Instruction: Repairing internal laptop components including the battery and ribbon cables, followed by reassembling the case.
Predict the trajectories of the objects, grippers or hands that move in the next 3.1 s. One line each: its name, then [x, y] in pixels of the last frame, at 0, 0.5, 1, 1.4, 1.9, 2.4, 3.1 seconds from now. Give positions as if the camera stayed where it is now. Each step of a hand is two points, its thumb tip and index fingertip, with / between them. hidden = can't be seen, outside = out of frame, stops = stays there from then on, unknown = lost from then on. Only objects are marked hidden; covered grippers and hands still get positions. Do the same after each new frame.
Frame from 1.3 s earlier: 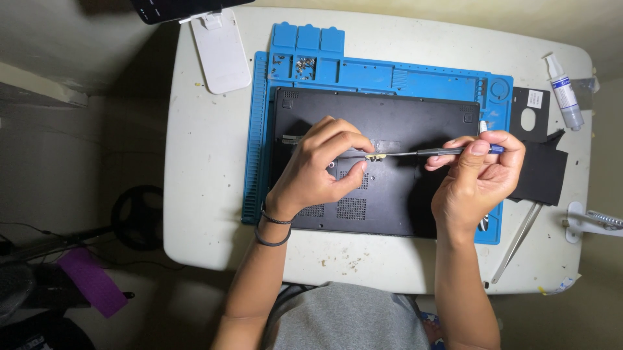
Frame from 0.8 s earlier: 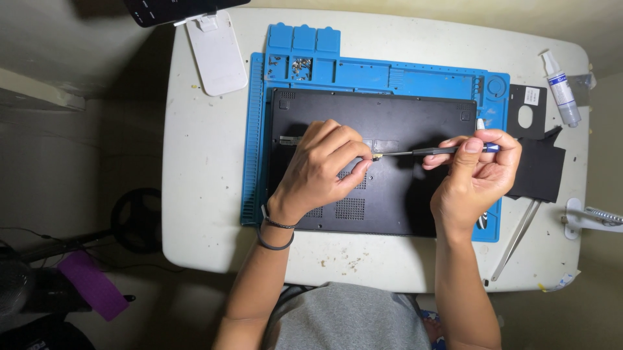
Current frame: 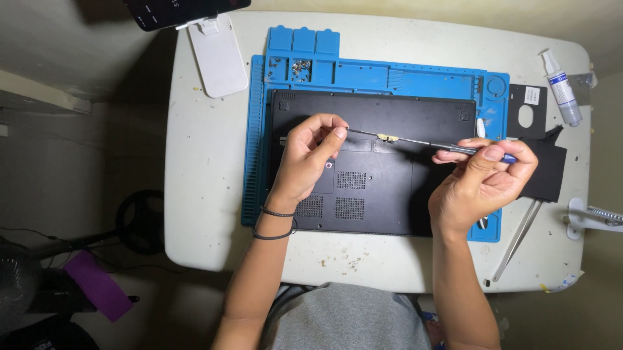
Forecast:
black screwdriver with blue cap: [435, 145] [435, 144] [429, 150] [428, 149] [384, 152] [318, 136] [305, 142]
left hand: [343, 131]/[345, 131] [344, 132]/[346, 131] [340, 131]/[343, 135] [340, 133]/[341, 132] [254, 121]/[267, 119] [259, 142]/[267, 138] [265, 143]/[268, 139]
right hand: [496, 147]/[502, 149] [498, 146]/[500, 148] [489, 157]/[501, 160] [487, 153]/[498, 157] [434, 142]/[456, 140] [325, 142]/[348, 125] [299, 152]/[312, 135]

